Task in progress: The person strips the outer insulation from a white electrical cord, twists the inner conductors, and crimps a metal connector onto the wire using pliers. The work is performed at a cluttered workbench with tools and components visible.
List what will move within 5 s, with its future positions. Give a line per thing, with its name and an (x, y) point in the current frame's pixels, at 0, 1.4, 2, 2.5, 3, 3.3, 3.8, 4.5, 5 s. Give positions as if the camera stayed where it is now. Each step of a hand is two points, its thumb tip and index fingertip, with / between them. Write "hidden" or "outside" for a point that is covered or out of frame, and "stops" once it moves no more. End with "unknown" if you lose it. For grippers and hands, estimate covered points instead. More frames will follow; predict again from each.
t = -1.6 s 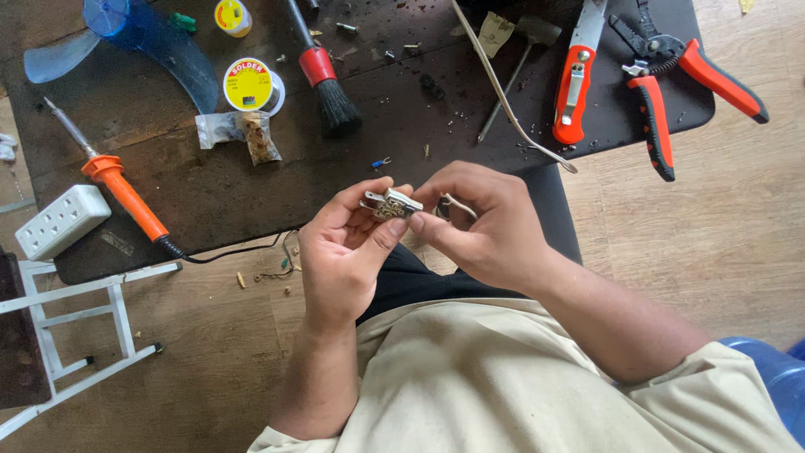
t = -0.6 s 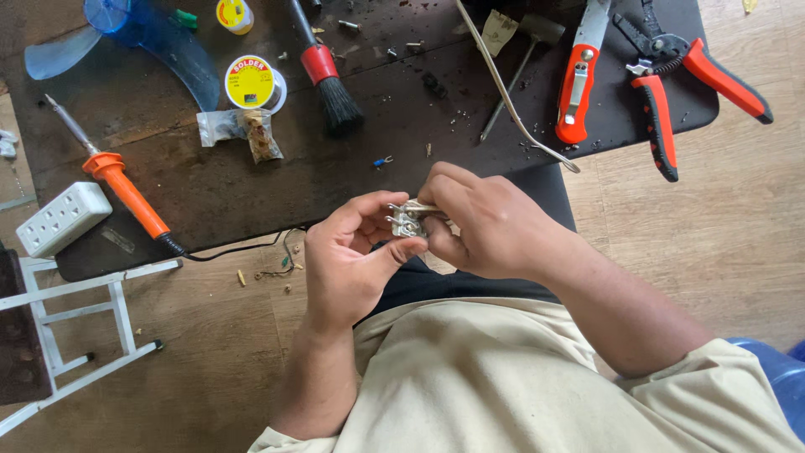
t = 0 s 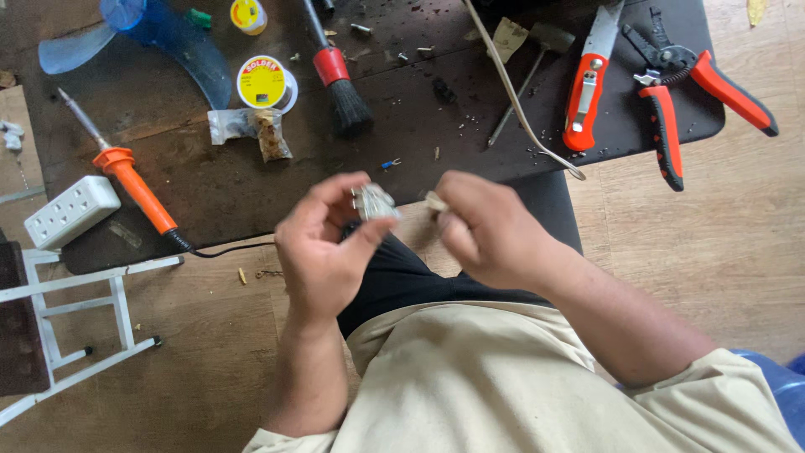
white two-prong plug: (375, 203) (337, 168) stops
orange-handled wire stripper pliers: (678, 76) (678, 76) (678, 76) (777, 205) (529, 259) (529, 261) (526, 258) (787, 146) (677, 90)
white electrical cord: (543, 150) (558, 161) (565, 181) (565, 181) (565, 181) (565, 181) (565, 181) (565, 181) (576, 193)
small black crimp connector: hidden (389, 269) (443, 222) (441, 218) (446, 249) (445, 251) (443, 249) (499, 238) hidden
left hand: (391, 218)/(366, 178) (364, 274)/(374, 270) (425, 222)/(426, 203) (421, 215)/(419, 201) (431, 234)/(431, 225) (430, 239)/(433, 227) (431, 235)/(434, 226) (482, 236)/(483, 230) (599, 242)/(613, 239)
right hand: (449, 220)/(445, 214) (423, 331)/(420, 319) (617, 174)/(742, 89) (702, 223)/(754, 169) (537, 254)/(548, 208) (536, 255)/(550, 211) (534, 257)/(545, 210) (698, 183)/(767, 133) (704, 185)/(736, 169)

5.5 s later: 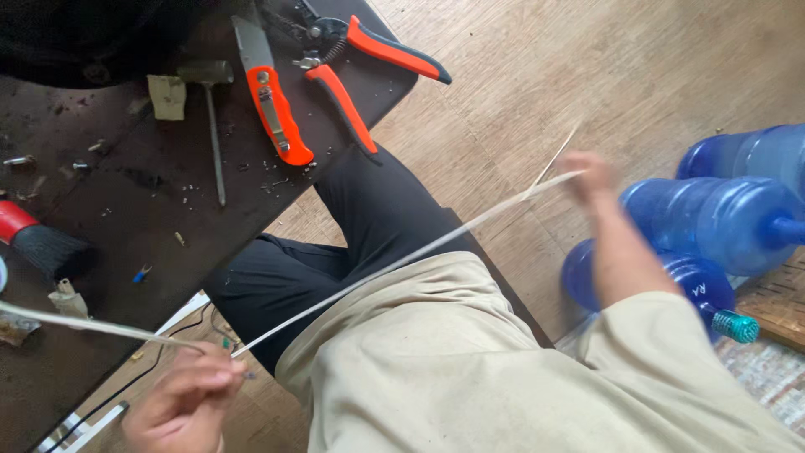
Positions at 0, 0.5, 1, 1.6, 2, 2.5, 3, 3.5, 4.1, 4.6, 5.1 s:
white electrical cord: (289, 322) (301, 318) (214, 345) (240, 319) (270, 344) (254, 311) (232, 302) (224, 292) (178, 323) (185, 305) (180, 311)
small black crimp connector: hidden hidden hidden hidden hidden hidden hidden (210, 327) (203, 346) (197, 363) (212, 359)
left hand: (237, 375)/(228, 370) (273, 347)/(296, 338) (291, 379)/(307, 362) (179, 428)/(190, 422) (232, 413)/(247, 406) (173, 409)/(171, 416) (331, 298)/(329, 299) (195, 337)/(165, 328) (241, 358)/(218, 378) (196, 371)/(171, 383) (211, 381)/(191, 380)
right hand: (561, 149)/(558, 160) (508, 217)/(498, 208) (298, 340)/(266, 307) (345, 277)/(341, 271) (386, 271)/(380, 258) (634, 144)/(627, 140) (556, 97)/(546, 87) (275, 313)/(281, 305) (266, 301)/(269, 309) (264, 312)/(280, 311) (269, 327)/(286, 323)

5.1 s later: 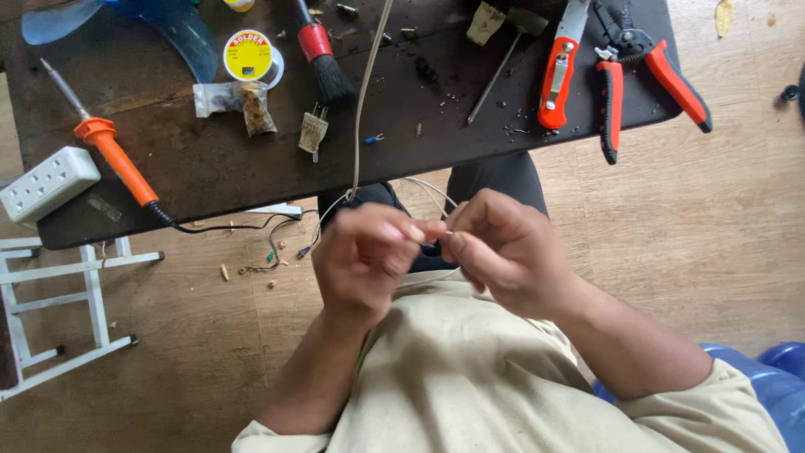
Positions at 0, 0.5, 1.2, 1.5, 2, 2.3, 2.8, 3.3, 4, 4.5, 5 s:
white electrical cord: (409, 180) (428, 177) (426, 176) (405, 179) (396, 183) (392, 183) (396, 178) (394, 181) (399, 181) (413, 179) (421, 177)
left hand: (409, 245)/(397, 234) (393, 228)/(386, 217) (396, 230)/(384, 225) (364, 239)/(375, 245) (436, 243)/(432, 228) (429, 255)/(429, 244) (411, 237)/(424, 243) (422, 234)/(418, 226) (401, 233)/(396, 213) (400, 224)/(386, 194) (406, 228)/(398, 203)
right hand: (453, 237)/(461, 244) (438, 253)/(439, 245) (435, 251)/(442, 246) (467, 246)/(473, 251) (462, 245)/(465, 251) (463, 246)/(466, 260) (480, 240)/(483, 247) (475, 244)/(470, 251) (485, 219)/(484, 230) (453, 241)/(460, 239) (462, 243)/(468, 242)

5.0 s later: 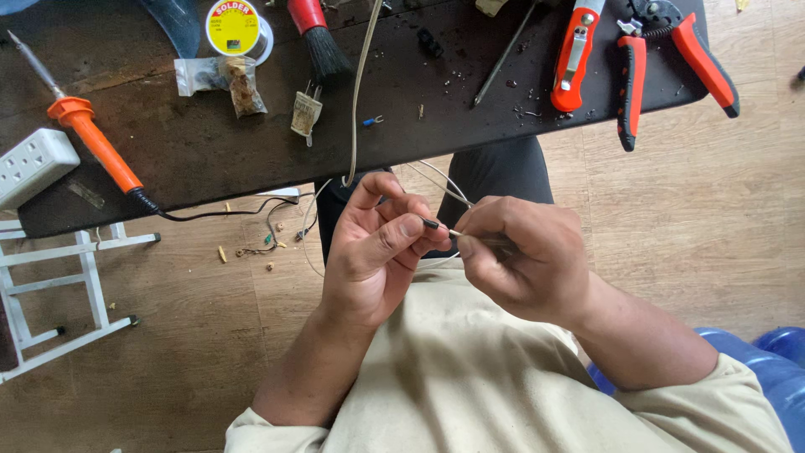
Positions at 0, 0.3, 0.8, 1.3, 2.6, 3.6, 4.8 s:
orange-handled wire stripper pliers: (658, 33) (658, 33) (658, 33) (658, 33) (658, 33) (557, 222) (503, 237)
white electrical cord: (425, 164) (426, 163) (419, 166) (410, 166) (403, 168) (410, 160) (413, 164)
small black crimp connector: (430, 224) (441, 229) (450, 237) (472, 267) (440, 224) (453, 218) (440, 239)
left hand: (408, 219)/(400, 191) (417, 225)/(405, 199) (442, 253)/(432, 230) (473, 270)/(455, 243) (441, 226)/(442, 214) (450, 218)/(456, 214) (434, 240)/(441, 241)
right hand: (468, 236)/(475, 236) (468, 238)/(475, 237) (470, 244)/(468, 247) (483, 265)/(473, 264) (463, 244)/(478, 219) (575, 236)/(573, 189) (520, 245)/(512, 202)

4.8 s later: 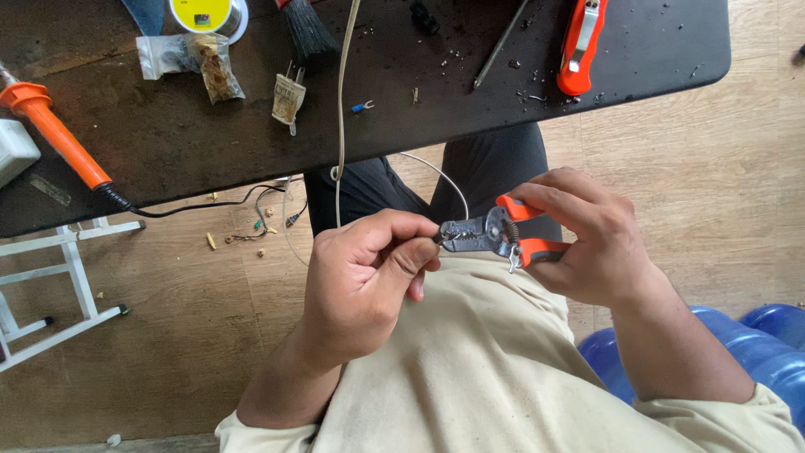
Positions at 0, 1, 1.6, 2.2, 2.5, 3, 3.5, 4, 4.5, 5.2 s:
orange-handled wire stripper pliers: (506, 234) (504, 235) (504, 235) (501, 237) (501, 239) (494, 242) (491, 237) (483, 241) (475, 230) (489, 231)
small black crimp connector: (438, 238) (437, 239) (438, 244) (439, 243) (440, 246) (431, 251) (428, 241) (426, 240) (422, 231) (417, 228)
left hand: (431, 239)/(438, 240) (434, 245)/(436, 236) (435, 249)/(438, 238) (436, 246)/(438, 240) (433, 248)/(438, 245) (423, 255)/(424, 241) (419, 248)/(426, 235) (424, 249)/(425, 235) (416, 236)/(419, 228) (411, 225)/(412, 217)
right hand: (522, 238)/(514, 194) (523, 244)/(511, 201) (528, 240)/(510, 201) (521, 232)/(505, 206) (518, 235)/(504, 211) (514, 246)/(500, 215) (511, 244)/(497, 209) (499, 255)/(497, 237) (477, 259)/(472, 193) (499, 245)/(495, 191)

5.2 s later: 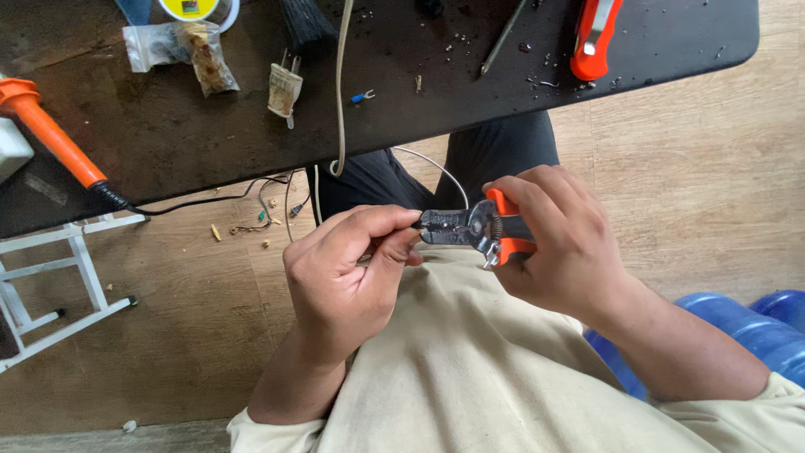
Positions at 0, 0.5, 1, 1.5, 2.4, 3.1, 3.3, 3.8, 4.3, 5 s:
orange-handled wire stripper pliers: (493, 226) (487, 227) (485, 224) (489, 220) (480, 211) (482, 212) (482, 210) (470, 213) (468, 201) (459, 182)
white electrical cord: (402, 150) (398, 149) (395, 152) (401, 150) (397, 150) (396, 152) (398, 154) (369, 212) (372, 199) (365, 186)
left hand: (411, 222)/(412, 214) (401, 215)/(398, 205) (404, 218)/(399, 209) (409, 221)/(409, 214) (407, 220)/(407, 215) (411, 221)/(412, 213) (434, 226)/(420, 201) (503, 254)/(453, 193) (510, 231)/(465, 167) (504, 237)/(464, 151)
right hand: (504, 240)/(499, 183) (489, 245)/(493, 194) (511, 229)/(493, 194) (509, 224)/(494, 185) (491, 213)/(484, 183) (494, 218)/(487, 187) (490, 219)/(486, 193) (449, 223)/(465, 218) (449, 235)/(454, 189) (418, 199)/(441, 196)

